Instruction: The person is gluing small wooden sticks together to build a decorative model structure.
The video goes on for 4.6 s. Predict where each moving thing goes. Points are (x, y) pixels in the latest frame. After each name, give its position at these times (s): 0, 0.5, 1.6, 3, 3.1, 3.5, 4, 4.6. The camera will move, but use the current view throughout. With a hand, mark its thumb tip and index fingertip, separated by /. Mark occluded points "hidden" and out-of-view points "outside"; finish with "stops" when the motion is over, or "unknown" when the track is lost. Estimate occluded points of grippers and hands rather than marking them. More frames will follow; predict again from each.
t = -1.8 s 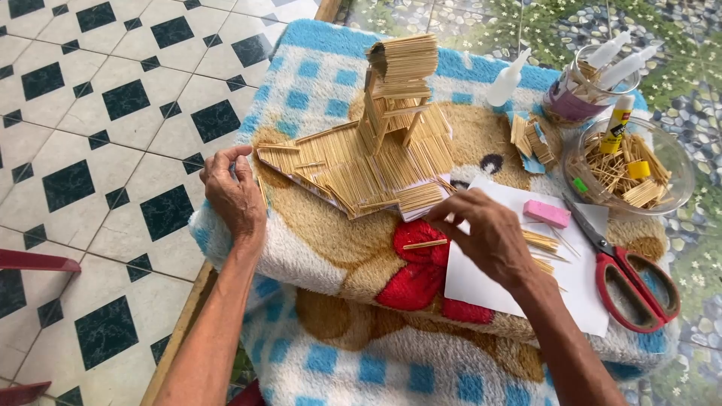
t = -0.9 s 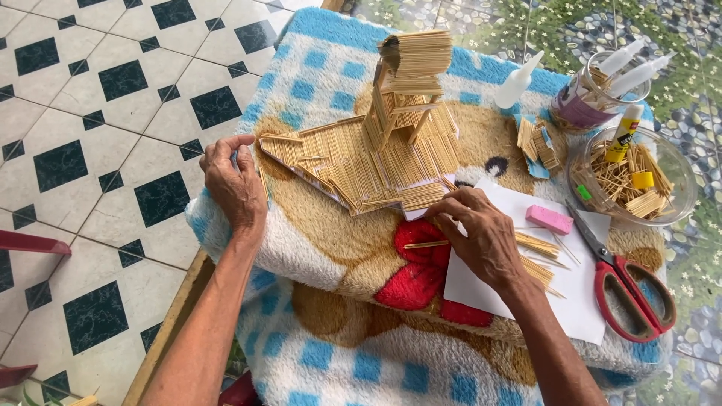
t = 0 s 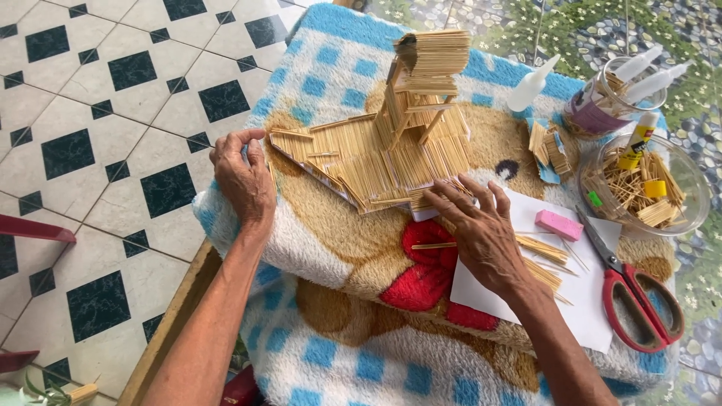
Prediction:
single thin wooden stick: (323, 155) (323, 155) (323, 155) (323, 155) (323, 155) (323, 155) (324, 158) (367, 160)
right hand: (455, 223)/(424, 193) (421, 220)/(421, 215) (375, 210)/(380, 205) (382, 205)/(384, 201) (381, 203)/(385, 202) (371, 195)/(373, 193) (334, 160)/(328, 158) (376, 166)/(381, 161)

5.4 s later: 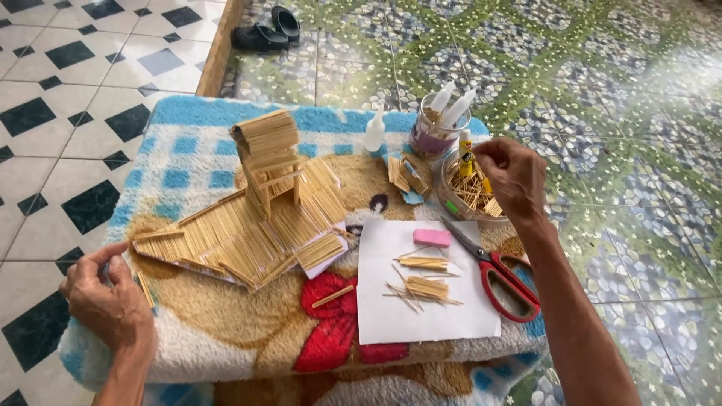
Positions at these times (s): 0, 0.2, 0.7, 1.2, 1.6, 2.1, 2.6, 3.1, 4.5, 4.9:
slim white glue bottle: (457, 109) (457, 109) (455, 110) (457, 109) (471, 93) (506, 102) (493, 132) (481, 135) hidden (483, 142)
slim white glue bottle: (441, 99) (441, 99) (441, 99) (441, 99) (441, 99) (441, 99) (441, 99) (441, 99) (451, 88) (501, 117)
single thin wooden stick: (470, 152) (455, 108) hidden hidden hidden hidden hidden hidden hidden hidden
right hand: (479, 155)/(475, 150) (470, 107)/(465, 113) (454, 97)/(481, 85) (454, 104)/(465, 100) (476, 83)/(492, 74) (507, 87)/(520, 81) (494, 126)/(506, 117) (476, 128)/(486, 117) (453, 86)/(464, 82) (503, 112)/(508, 112)

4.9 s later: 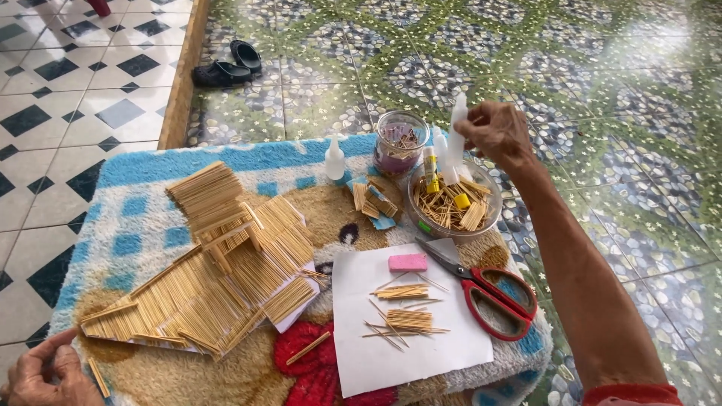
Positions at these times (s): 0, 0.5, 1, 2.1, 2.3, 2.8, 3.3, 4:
slim white glue bottle: (457, 130) (461, 162) stops
yellow glue stick cap: (461, 201) (461, 201) (461, 200) (393, 186) (400, 188) stops
left hand: (64, 350)/(65, 336) (60, 345)/(66, 331) (60, 345)/(71, 329) (65, 350)/(67, 335) (61, 347)/(69, 330) (62, 344)/(78, 325) (66, 358)/(76, 332) (46, 366)/(53, 343)
right hand: (459, 122)/(464, 122) (454, 155)/(464, 157) (459, 198)/(477, 200) (385, 195)/(393, 185) (397, 197)/(399, 179) (492, 276)/(492, 273) (489, 311)/(495, 287) (161, 356)/(159, 344)

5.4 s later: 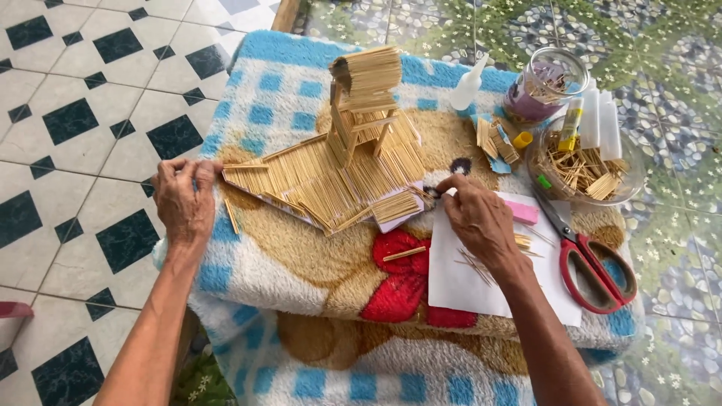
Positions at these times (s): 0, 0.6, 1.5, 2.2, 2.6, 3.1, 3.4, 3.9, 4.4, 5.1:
few loose toothpicks: (422, 194) (418, 195) (468, 207) hidden hidden (462, 211) stops
short strip of glued sticks: (246, 167) (246, 167) (246, 167) (246, 167) (246, 167) (246, 167) (246, 167) (246, 167) (246, 167) (236, 199)
left hand: (206, 163)/(218, 174) (200, 164)/(218, 172) (206, 167)/(211, 172) (208, 164)/(216, 172) (198, 161)/(214, 174) (198, 165)/(209, 173) (198, 162)/(210, 171) (193, 160)/(211, 180) (192, 162)/(214, 195) (162, 162)/(203, 183)
right hand: (450, 200)/(440, 195) (420, 199)/(426, 202) (478, 217)/(482, 218) (431, 176)/(432, 182) (426, 172)/(428, 178) (466, 219)/(467, 215) (467, 202)/(479, 207) (424, 185)/(416, 182) (417, 162)/(413, 155) (233, 200)/(235, 197)

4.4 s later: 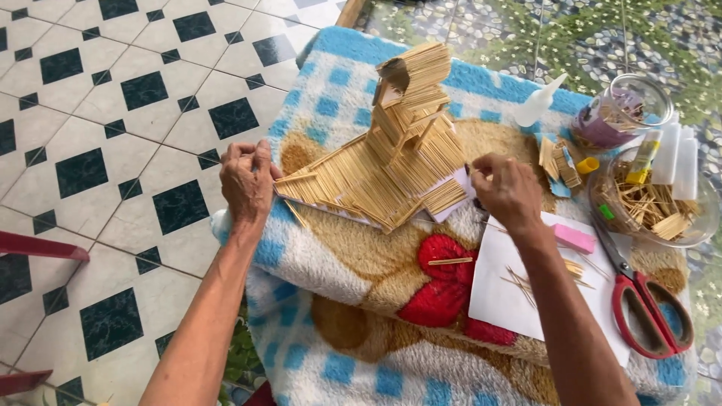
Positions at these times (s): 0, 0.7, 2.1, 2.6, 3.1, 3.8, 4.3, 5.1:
slim white glue bottle: (667, 152) (667, 152) (667, 152) (667, 152) (665, 152) (693, 150) (585, 168) (544, 157)
left hand: (266, 143)/(278, 177) (242, 139)/(271, 164) (244, 152)/(257, 171) unknown
right hand: (475, 173)/(471, 166) (295, 183)/(298, 181) (705, 104)/(703, 106) (695, 160)/(700, 158) (689, 174)/(689, 166) (682, 167)/(700, 173) (607, 181)/(613, 167) (566, 170)/(584, 146)

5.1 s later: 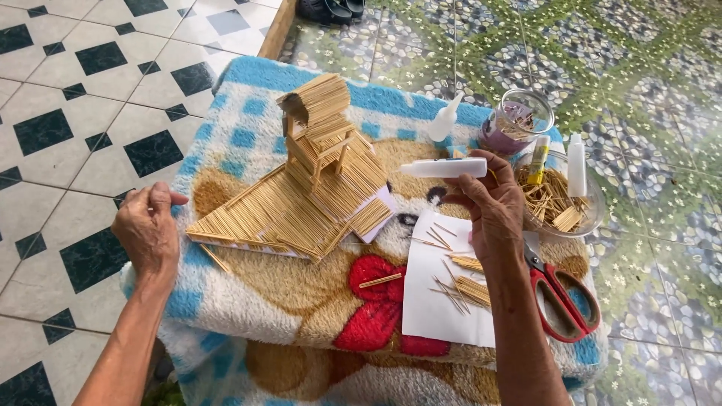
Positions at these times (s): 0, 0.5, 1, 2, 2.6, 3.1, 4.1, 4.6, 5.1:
slim white glue bottle: (446, 168) (447, 166) (442, 155) (586, 328) (448, 152) (413, 162) stops
left hand: (159, 188)/(183, 200) (160, 186)/(182, 200) (158, 183)/(179, 203) (163, 197)/(173, 188) (169, 184)/(183, 201) stops
right hand: (463, 179)/(477, 155) (461, 168)/(475, 147) (453, 154)/(461, 137) (588, 303)/(580, 295) (458, 144)/(465, 126) (415, 155)/(429, 141) (422, 154)/(435, 148) (417, 154)/(433, 148) (415, 153)/(431, 150)

